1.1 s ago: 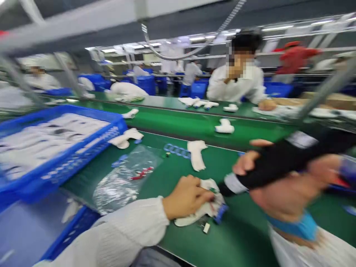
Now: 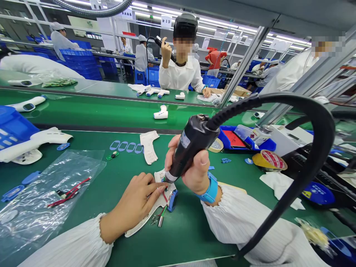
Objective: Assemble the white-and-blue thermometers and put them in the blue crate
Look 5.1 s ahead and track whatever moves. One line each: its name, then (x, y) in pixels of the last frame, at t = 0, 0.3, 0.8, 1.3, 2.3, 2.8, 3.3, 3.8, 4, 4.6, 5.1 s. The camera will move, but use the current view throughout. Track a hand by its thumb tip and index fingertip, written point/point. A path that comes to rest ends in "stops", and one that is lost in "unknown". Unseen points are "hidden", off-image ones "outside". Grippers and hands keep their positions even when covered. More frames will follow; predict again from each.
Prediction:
black electric screwdriver: (189, 147) (184, 147) (219, 139) (209, 144) (193, 147) (183, 149) (190, 152) (289, 215) (276, 203) (277, 199) (277, 199)
white thermometer shell with circuit board and display: (158, 202) (157, 203) (156, 203) (156, 203) (155, 205) (155, 205) (154, 203) (153, 197) (150, 201) (150, 201) (152, 206)
round blue sensor cap: (178, 170) (178, 170) (178, 170) (178, 170) (178, 170) (178, 170) (178, 170) (178, 170) (178, 170) (177, 170) (166, 169)
left hand: (162, 189)/(169, 186) (163, 189)/(169, 186) (163, 188)/(167, 190) (161, 189)/(161, 194) (166, 194)/(164, 185) (167, 195)/(162, 188) (168, 194)/(165, 185) (155, 188)/(158, 176) (154, 186)/(155, 177) (180, 172)/(179, 168) (170, 171)/(171, 167)
right hand: (205, 151)/(170, 145) (196, 152)/(169, 153) (243, 142)/(186, 135) (246, 142)/(185, 137) (213, 147)/(169, 143) (197, 154)/(163, 152) (217, 152)/(174, 144) (290, 219)/(273, 212) (298, 212)/(267, 205) (240, 246)/(224, 246) (163, 211)/(163, 212)

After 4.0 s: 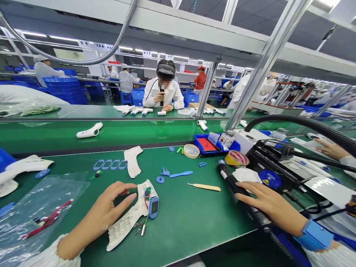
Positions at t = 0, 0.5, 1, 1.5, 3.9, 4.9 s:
white thermometer shell with circuit board and display: (135, 213) (135, 213) (136, 218) (145, 206) (147, 198) (148, 191)
round blue sensor cap: (160, 179) (160, 179) (147, 179) (136, 177) (142, 178) (136, 185)
left hand: (136, 196)/(138, 188) (162, 181)/(161, 177) (151, 180)/(152, 177) (141, 177)/(142, 171) (142, 183)/(149, 173) (148, 181)/(145, 185)
right hand: (254, 197)/(234, 196) (203, 229)/(191, 232) (145, 218)/(145, 220) (142, 181)/(144, 181) (144, 182)/(147, 194) (154, 171)/(154, 173)

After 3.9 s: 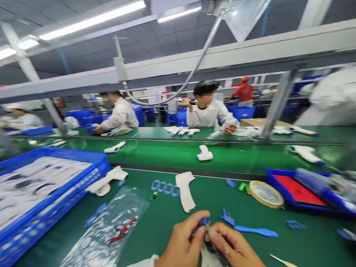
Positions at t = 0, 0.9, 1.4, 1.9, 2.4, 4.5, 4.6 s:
white thermometer shell with circuit board and display: (210, 254) (209, 240) (207, 237) (204, 234) (210, 235) hidden (205, 251)
round blue sensor cap: (204, 221) (198, 228) hidden hidden hidden (189, 219) (191, 222)
left hand: (206, 229)/(211, 215) (212, 229)/(205, 229) unknown
right hand: (212, 232)/(213, 249) (224, 220)/(216, 216) unknown

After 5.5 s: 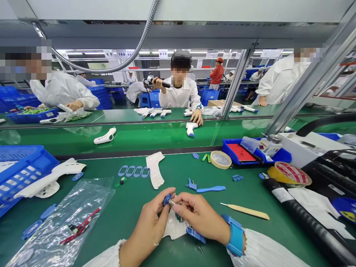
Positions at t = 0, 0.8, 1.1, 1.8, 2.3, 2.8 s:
left hand: (171, 203)/(175, 190) (172, 204)/(177, 192) (172, 207)/(175, 189) (176, 209)/(177, 189) stops
right hand: (172, 205)/(171, 208) (174, 199)/(177, 216) (175, 198)/(176, 214) (176, 199)/(178, 216) (175, 200)/(177, 215) (176, 203)/(179, 216)

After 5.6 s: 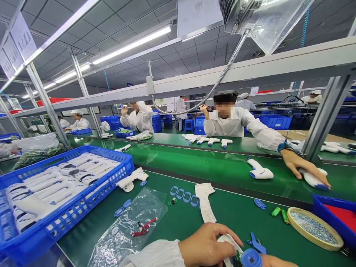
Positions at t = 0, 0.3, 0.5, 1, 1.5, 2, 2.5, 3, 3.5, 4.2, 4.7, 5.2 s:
white thermometer shell with circuit board and display: (233, 252) (232, 252) (231, 254) outside outside outside outside outside outside outside outside outside
round blue sensor cap: (251, 258) (242, 242) (237, 237) (237, 242) (226, 239) (220, 238) (220, 239) (221, 238) (220, 239) (219, 239) (218, 237) (215, 238)
left hand: (238, 253)/(241, 248) (227, 238)/(225, 233) (227, 243)/(228, 237) (232, 252)/(227, 233) (235, 258)/(229, 229) (235, 258)/(229, 229) (235, 256)/(229, 229) (236, 258)/(231, 230) (234, 256)/(231, 230) (235, 260)/(230, 228) (231, 250)/(230, 228) (229, 239)/(227, 237)

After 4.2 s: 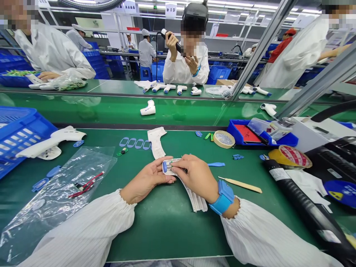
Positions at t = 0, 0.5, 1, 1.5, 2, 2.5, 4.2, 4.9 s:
white thermometer shell with circuit board and display: (186, 180) (183, 178) (176, 183) (169, 176) (175, 173) (177, 168) (178, 176) (179, 185)
round blue sensor cap: (165, 167) (163, 166) (162, 167) (158, 170) (155, 161) (156, 164) hidden (160, 168)
left hand: (174, 176)/(174, 157) (172, 171)/(174, 156) (171, 165)/(171, 163) (171, 165)/(168, 164) (169, 161)/(163, 152) (170, 161)/(167, 154) (168, 166)/(169, 161) (164, 158)/(169, 157)
right hand: (174, 167)/(170, 167) (174, 168)/(173, 171) (172, 175)/(166, 172) (170, 177)/(164, 170) (178, 169)/(173, 158) (180, 169)/(173, 160) (145, 177)/(144, 181) (169, 155)/(170, 158)

